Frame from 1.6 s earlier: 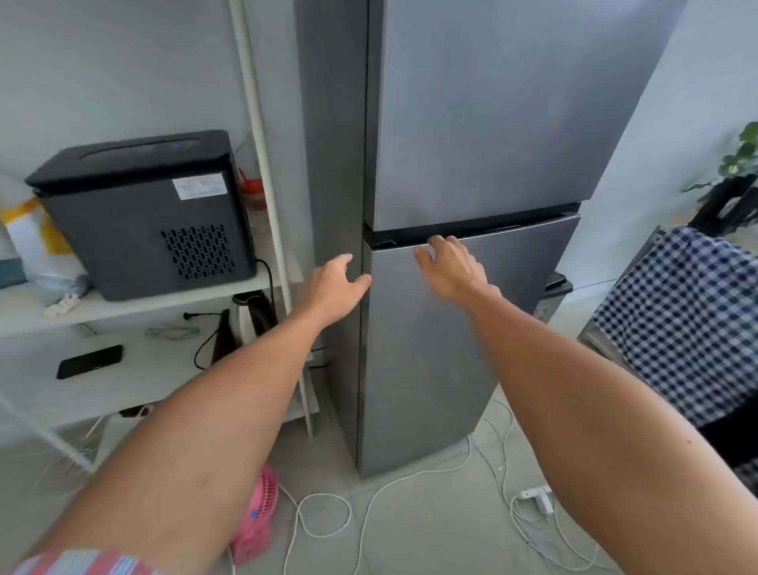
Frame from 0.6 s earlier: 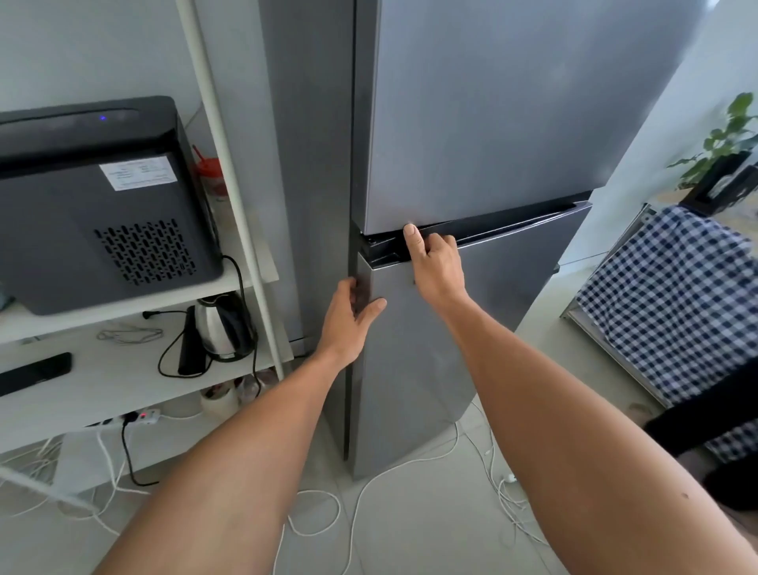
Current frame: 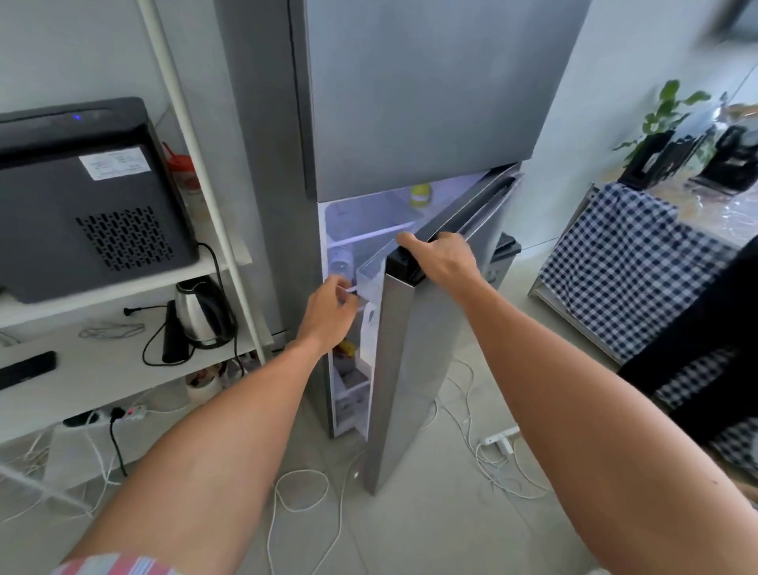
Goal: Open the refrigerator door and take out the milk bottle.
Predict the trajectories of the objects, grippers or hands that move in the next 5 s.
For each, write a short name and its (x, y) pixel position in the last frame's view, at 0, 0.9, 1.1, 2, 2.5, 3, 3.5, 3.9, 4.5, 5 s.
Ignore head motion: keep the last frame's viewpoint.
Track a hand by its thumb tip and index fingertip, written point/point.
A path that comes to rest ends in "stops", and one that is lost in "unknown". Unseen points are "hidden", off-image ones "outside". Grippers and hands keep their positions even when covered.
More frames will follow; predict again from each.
gray lower refrigerator door: (436, 326) (553, 339) (561, 329) (559, 308) (567, 305) (570, 311) (574, 331) (564, 350) (447, 359) (424, 327)
white plastic milk bottle: hidden (546, 382) (546, 382) (546, 382) (546, 382) (558, 379) (545, 381) (474, 383) (349, 346) (299, 322)
blue bottle cap: hidden (600, 343) (600, 343) (600, 343) (600, 343) (605, 340) (569, 345) (526, 334) (359, 289) (292, 258)
left hand: (353, 294)/(354, 290) (572, 349)/(571, 347) (594, 354)/(603, 343) (579, 391)/(539, 351) (588, 379)/(564, 348) (579, 369)/(571, 376) (526, 349)/(542, 366) (468, 325)/(472, 351) (331, 287)/(337, 317) (269, 270)/(275, 298)
right hand: (401, 233)/(421, 260) (696, 302)/(692, 307) (730, 303)/(729, 300) (736, 294)/(742, 291) (736, 294)/(742, 292) (730, 297)/(733, 295) (723, 301)/(721, 304) (663, 310)/(674, 320) (447, 298)/(476, 273) (371, 265)/(373, 238)

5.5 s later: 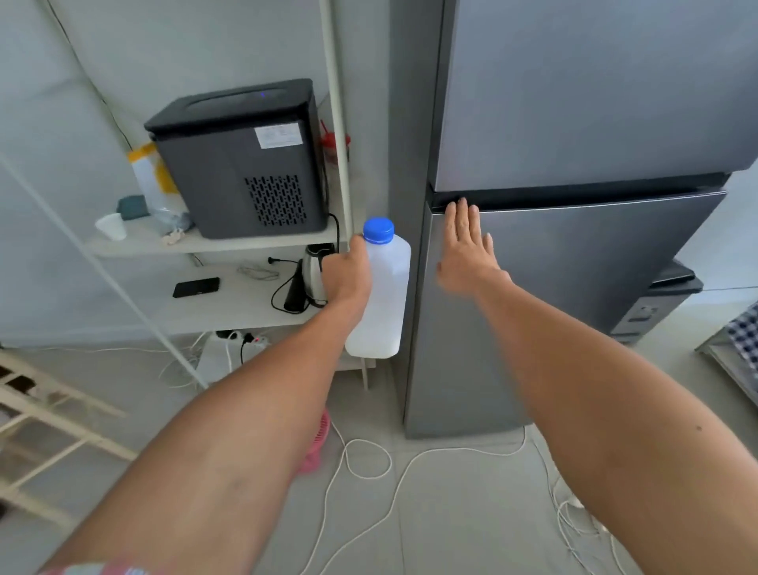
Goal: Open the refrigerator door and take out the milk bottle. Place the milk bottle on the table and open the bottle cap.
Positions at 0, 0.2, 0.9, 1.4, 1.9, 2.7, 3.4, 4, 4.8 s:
gray lower refrigerator door: (533, 326) (538, 328) (528, 341) (528, 341) (528, 341) hidden hidden hidden hidden
white plastic milk bottle: (379, 293) (381, 292) (456, 290) (647, 401) hidden hidden hidden hidden hidden
blue bottle cap: (379, 230) (380, 227) (467, 209) (745, 318) hidden hidden hidden hidden hidden
left hand: (358, 243)/(353, 268) (361, 241)/(353, 265) (447, 219)/(435, 253) (695, 311)/(674, 347) unknown
right hand: (455, 264)/(457, 208) (450, 258)/(458, 211) (492, 288)/(459, 311) (723, 440)/(641, 441) unknown

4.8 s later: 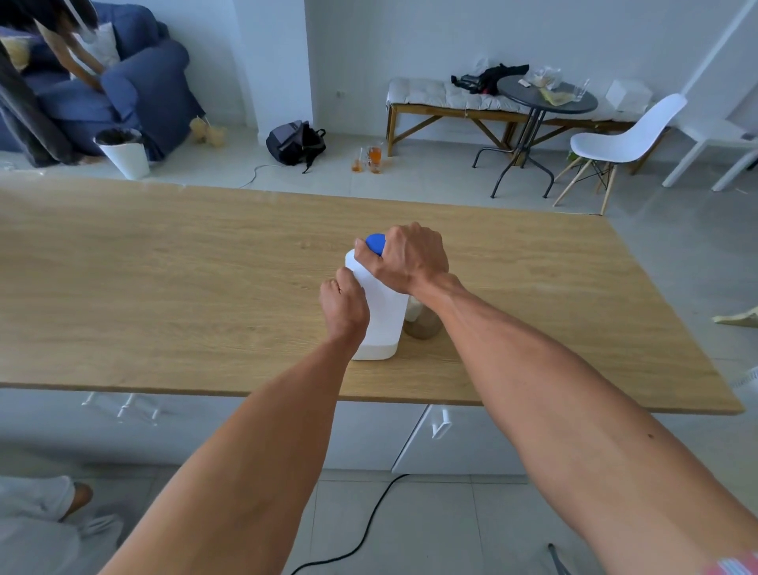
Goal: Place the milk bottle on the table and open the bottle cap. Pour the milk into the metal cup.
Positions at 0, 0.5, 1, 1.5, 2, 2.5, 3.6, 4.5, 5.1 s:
white plastic milk bottle: (379, 306) (384, 307) (383, 308) (384, 305) (385, 304) (382, 301) (384, 300) (373, 325) (367, 318)
blue bottle cap: (377, 243) (382, 244) (382, 241) (412, 215) (464, 329) (451, 354) stops
left hand: (344, 283)/(348, 296) (344, 282)/(353, 293) (343, 282)/(358, 292) (348, 279)/(358, 296) (349, 279)/(356, 296) (347, 278)/(354, 293) (365, 253)/(356, 284) (398, 270)/(387, 285) (405, 268)/(391, 284)
right hand: (361, 240)/(400, 261) (372, 250)/(394, 243) (357, 238)/(408, 241) (397, 223)/(406, 221) (447, 336)/(461, 327) (435, 358)/(452, 341) (448, 322)/(440, 325) stops

